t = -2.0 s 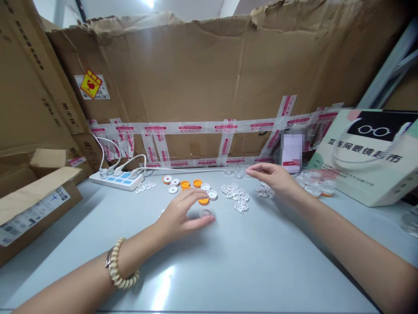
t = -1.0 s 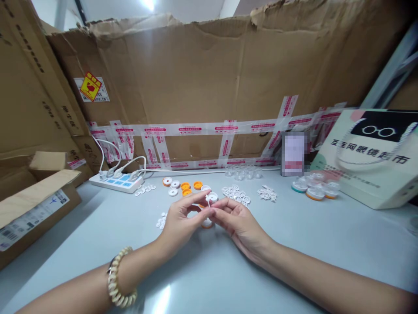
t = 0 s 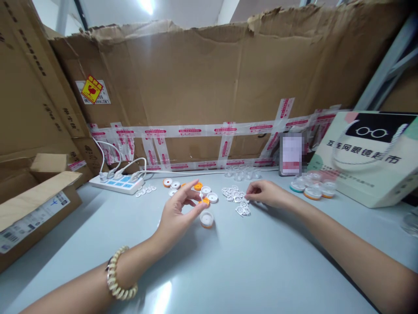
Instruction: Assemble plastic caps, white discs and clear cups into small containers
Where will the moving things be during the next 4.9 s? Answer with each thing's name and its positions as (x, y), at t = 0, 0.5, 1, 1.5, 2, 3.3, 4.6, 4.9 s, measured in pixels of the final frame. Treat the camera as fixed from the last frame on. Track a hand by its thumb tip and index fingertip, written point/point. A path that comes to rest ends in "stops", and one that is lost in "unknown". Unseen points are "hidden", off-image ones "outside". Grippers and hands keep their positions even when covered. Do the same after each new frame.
white plastic stem: (199, 199) (206, 201) (199, 195) (203, 196) (207, 197) (234, 176) (209, 202) (208, 200)
white perforated basket piece: (246, 199) (211, 200) (203, 194) (207, 194) (208, 195) (234, 174) (209, 200) (209, 199)
left hand: (205, 203)/(200, 181) (205, 206)/(208, 198) (199, 199)/(203, 194) (202, 200)/(206, 196) (204, 202)/(206, 198) (239, 209)/(238, 207) (197, 208)/(203, 208) (206, 206)/(208, 196)
right hand: (246, 197)/(249, 199) (208, 196)/(221, 197) (206, 192)/(200, 189) (207, 197)/(204, 190) (207, 197)/(207, 193) (232, 171)/(230, 166) (209, 201)/(208, 204) (209, 201)/(208, 203)

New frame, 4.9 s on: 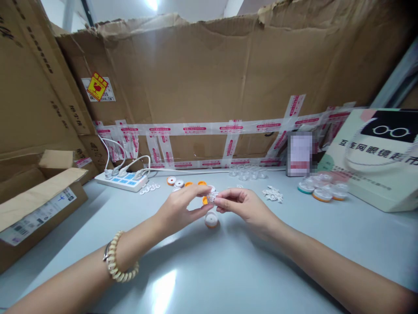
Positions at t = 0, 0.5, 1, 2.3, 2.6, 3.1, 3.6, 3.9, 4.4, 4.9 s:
white plastic stem: (214, 200) (213, 201) (213, 203) (214, 203) (214, 204) (210, 200) (209, 207) (209, 210) (211, 203) (202, 192)
white perforated basket piece: (214, 198) (214, 200) (214, 201) hidden hidden (211, 200) hidden hidden hidden (204, 194)
white perforated basket piece: (211, 199) (211, 199) (212, 203) (213, 202) (213, 203) (207, 198) (207, 206) (209, 209) (211, 201) (201, 189)
left hand: (211, 205)/(214, 195) (209, 204)/(213, 200) (208, 206)/(213, 203) (217, 210)/(219, 201) (218, 210)/(220, 202) (209, 206)/(213, 199) (211, 214)/(213, 205) (214, 218)/(216, 209) (214, 210)/(217, 201) (204, 194)/(208, 189)
right hand: (214, 200)/(214, 203) (215, 199)/(220, 193) (217, 201)/(221, 191) (216, 201)/(218, 190) (218, 203)/(221, 195) (215, 208)/(208, 206) (215, 213)/(212, 214) (212, 211)/(211, 219) (216, 204)/(215, 216) (220, 193)/(214, 193)

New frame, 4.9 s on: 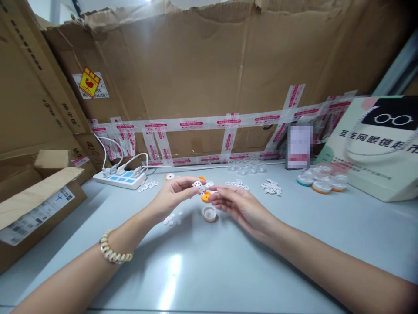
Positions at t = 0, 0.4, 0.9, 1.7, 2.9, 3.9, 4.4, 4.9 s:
white plastic stem: (199, 188) (206, 202) (208, 205) stops
white perforated basket piece: (197, 185) (205, 200) hidden hidden hidden hidden hidden hidden
clear plastic cup: hidden hidden hidden hidden (245, 165) (211, 196) (209, 203) (209, 205)
left hand: (200, 189)/(205, 184) (208, 204)/(212, 200) (208, 204)/(213, 202) (210, 206)/(218, 202) (213, 214)/(216, 193) (214, 221)/(208, 214) (215, 219)/(209, 214) (214, 219)/(206, 217)
right hand: (217, 188)/(211, 188) (211, 225)/(210, 207) (210, 215)/(210, 208) (210, 216)/(209, 208) (243, 162)/(245, 162) (209, 205)/(207, 195) (211, 211)/(202, 202) (211, 212)/(209, 210)

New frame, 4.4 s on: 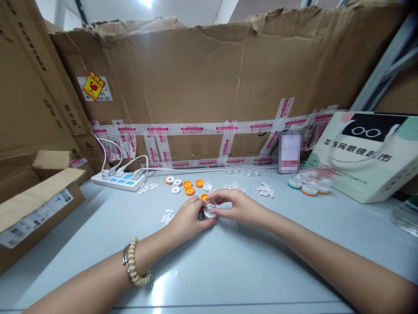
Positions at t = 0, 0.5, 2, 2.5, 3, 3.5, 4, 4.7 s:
orange cap with white insert: (210, 213) (210, 212) (210, 200) (214, 197) (216, 198) (209, 206) (212, 198) (214, 200)
white plastic stem: (210, 208) (209, 207) (206, 194) (206, 193) (206, 195) (206, 195) (205, 189) (206, 196)
clear plastic cup: (210, 204) (210, 205) (205, 193) (203, 192) (202, 194) (205, 193) (203, 187) (203, 194)
left hand: (215, 219)/(209, 214) (214, 219)/(206, 218) (202, 196)/(207, 184) (206, 197)/(202, 188) (206, 198)/(200, 192) (204, 195)/(206, 185) (209, 199)/(207, 178) (214, 203)/(210, 191)
right hand: (212, 211)/(204, 203) (212, 212)/(210, 210) (215, 196)/(205, 190) (215, 200)/(208, 189) (213, 205)/(209, 188) (213, 205)/(202, 202) (216, 196)/(203, 191) (217, 196)/(210, 196)

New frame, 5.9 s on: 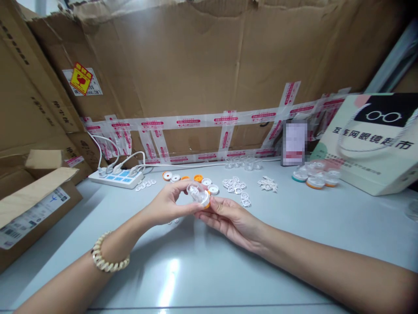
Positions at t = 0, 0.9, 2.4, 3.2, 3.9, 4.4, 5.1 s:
orange cap with white insert: (205, 200) (206, 199) (205, 202) (276, 160) (299, 187) (305, 184) (307, 186)
white plastic stem: (198, 194) (201, 196) hidden (284, 156) (301, 179) hidden hidden
clear plastic cup: (195, 191) (199, 195) (199, 206) (286, 156) (302, 175) (307, 173) (308, 177)
left hand: (202, 206)/(206, 194) (208, 204)/(207, 191) (207, 210)/(213, 196) (207, 213)/(216, 201) (209, 222)/(219, 219) (193, 196)/(203, 193) (163, 182)/(167, 183)
right hand: (208, 198)/(199, 202) (210, 195)/(207, 194) (203, 201)/(202, 204) (288, 152)/(281, 152) (295, 175)/(299, 186) (308, 175)/(306, 176) (247, 169)/(244, 172)

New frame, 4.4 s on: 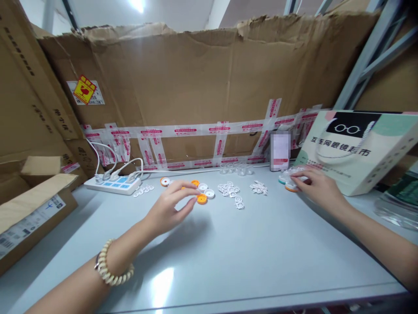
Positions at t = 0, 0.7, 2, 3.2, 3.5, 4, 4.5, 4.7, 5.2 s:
round white plastic cap: (172, 190) (172, 190) hidden (176, 188) (207, 212) (207, 216) stops
left hand: (194, 198)/(202, 196) (163, 187)/(166, 188) (176, 190)/(183, 191) (180, 192)/(178, 190) (209, 219)/(209, 210) (170, 195)/(169, 196) (143, 208)/(145, 209) (143, 209)/(143, 211) (170, 211)/(171, 213)
right hand: (293, 179)/(292, 180) (241, 174)/(238, 177) (235, 184)/(230, 184) (232, 191)/(227, 192) (230, 196)/(224, 198) (226, 211)/(218, 211) (223, 216)/(215, 216) stops

